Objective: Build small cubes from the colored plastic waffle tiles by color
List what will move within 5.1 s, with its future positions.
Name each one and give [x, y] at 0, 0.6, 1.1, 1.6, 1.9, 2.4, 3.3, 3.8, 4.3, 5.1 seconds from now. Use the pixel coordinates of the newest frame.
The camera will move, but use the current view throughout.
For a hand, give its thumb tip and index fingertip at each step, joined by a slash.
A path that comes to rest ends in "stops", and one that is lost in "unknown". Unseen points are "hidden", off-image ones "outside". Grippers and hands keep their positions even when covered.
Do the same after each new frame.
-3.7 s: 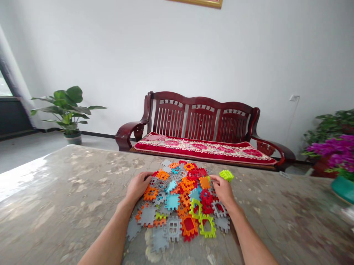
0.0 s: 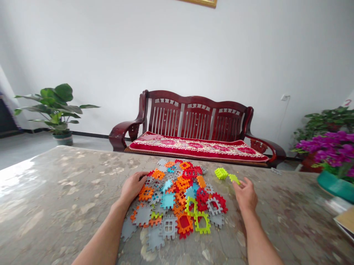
solid lime green tile: [234, 179] [225, 173] [223, 171] stops
lime green arch tile: [202, 222] [202, 222] [202, 222] [202, 222] [202, 222] [202, 222] [202, 222] [202, 222] [202, 223] [218, 182]
lime green arch tile: [191, 206] [191, 206] [191, 206] [191, 206] [191, 206] [191, 206] [191, 206] [191, 206] [191, 206] [214, 185]
right hand: [234, 181]/[243, 178] [225, 175]/[236, 169] [225, 172]/[233, 165] [229, 180]/[224, 179] [227, 179]/[222, 178] [225, 178]/[220, 177] [228, 183]/[226, 181] [204, 208]/[197, 206] [205, 220]/[194, 215] [218, 184]/[218, 186]

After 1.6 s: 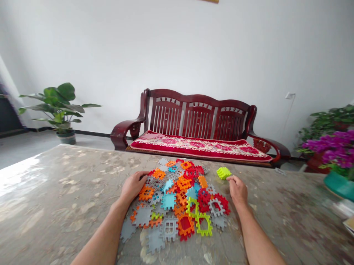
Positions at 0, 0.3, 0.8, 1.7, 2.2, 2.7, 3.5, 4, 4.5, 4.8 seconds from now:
lime green arch tile: [204, 225] [204, 225] [204, 225] [204, 225] [204, 225] [203, 224] [220, 183] [233, 180] [232, 185] [233, 186]
lime green arch tile: [192, 208] [192, 208] [192, 208] [192, 208] [192, 208] [192, 206] [216, 185] stops
right hand: [231, 181]/[226, 180] [230, 179]/[224, 179] [227, 178]/[222, 177] [230, 183]/[228, 181] [206, 209]/[199, 207] [207, 222]/[195, 216] [220, 185]/[220, 186] [233, 183]/[231, 178] [232, 189]/[232, 181] [232, 188]/[231, 185]

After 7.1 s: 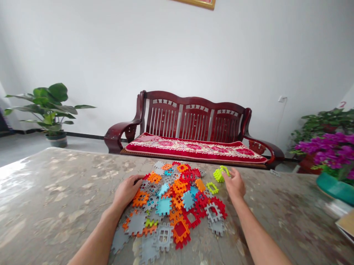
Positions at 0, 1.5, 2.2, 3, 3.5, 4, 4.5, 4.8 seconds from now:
lime green arch tile: [212, 188] [218, 188] [219, 177] [221, 171] stops
solid light blue tile: [188, 200] [188, 200] [188, 200] [188, 200] [188, 200] [191, 198] [205, 196] [206, 194]
right hand: [224, 172]/[232, 168] [219, 191]/[218, 188] [220, 184]/[223, 175] [223, 172]/[230, 164] [207, 182]/[207, 175] [190, 201]/[192, 188] [205, 198]/[206, 196] [208, 196]/[206, 184]

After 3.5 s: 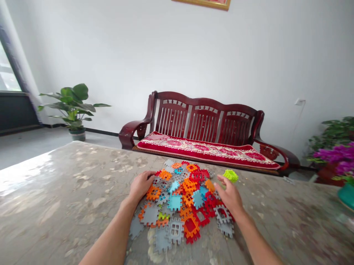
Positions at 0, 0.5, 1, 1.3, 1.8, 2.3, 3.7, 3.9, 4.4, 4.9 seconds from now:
lime green window tile: [164, 216] [164, 216] [164, 216] [164, 216] [164, 216] [164, 216] [165, 209] [165, 208] [165, 209] [181, 188]
solid orange tile: [210, 185] [212, 185] [214, 184] [216, 184] [219, 184] hidden hidden hidden hidden hidden
solid light blue tile: [198, 199] [200, 197] [214, 196] [215, 195] [219, 196] hidden hidden hidden hidden hidden
solid light blue tile: [175, 202] [175, 202] [175, 202] [175, 202] [175, 202] [175, 202] [191, 197] stops
orange arch tile: [190, 225] [190, 225] [190, 225] [190, 225] [190, 225] [190, 225] [202, 223] stops
right hand: [217, 183]/[217, 177] [200, 200]/[201, 187] [214, 198]/[215, 197] [217, 196]/[216, 185] [193, 199]/[187, 188] [213, 191]/[209, 183] [172, 216]/[168, 215] [173, 214]/[171, 217] [166, 219]/[169, 213] [190, 192]/[186, 190]

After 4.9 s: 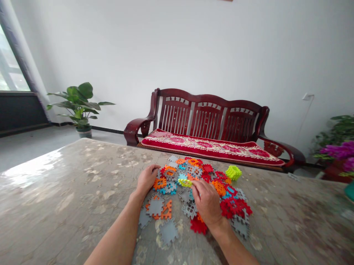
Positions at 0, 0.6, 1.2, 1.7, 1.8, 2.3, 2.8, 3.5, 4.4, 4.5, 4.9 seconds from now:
lime green window tile: [186, 183] [197, 187] [198, 186] [221, 174] [229, 172] [238, 168] [236, 168] [234, 169] stops
solid light blue tile: [195, 194] [194, 196] [194, 196] [194, 196] [194, 196] [194, 196] [194, 196] [194, 196] [185, 195] [182, 196] [181, 198]
orange arch tile: [206, 216] [204, 215] [204, 215] [204, 215] [204, 215] [204, 215] [204, 215] [204, 215] [198, 214] [197, 214] [198, 220]
right hand: [195, 186]/[191, 184] [203, 190]/[200, 180] [202, 192]/[199, 179] [221, 179]/[225, 168] [228, 176]/[233, 167] [238, 169]/[245, 165] [236, 169]/[242, 163] [235, 169]/[240, 164] [219, 192]/[214, 189] [219, 190]/[213, 188] [212, 175]/[212, 169]

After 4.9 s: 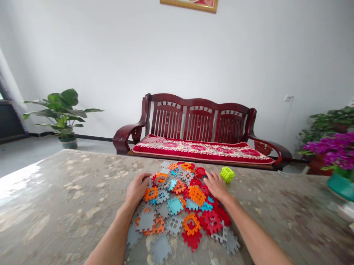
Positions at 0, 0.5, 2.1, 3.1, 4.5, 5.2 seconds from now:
right hand: [206, 179]/[205, 172] [207, 186]/[201, 183] [225, 185]/[218, 188] [224, 185]/[218, 188] [226, 185]/[218, 187] [225, 185]/[220, 187]

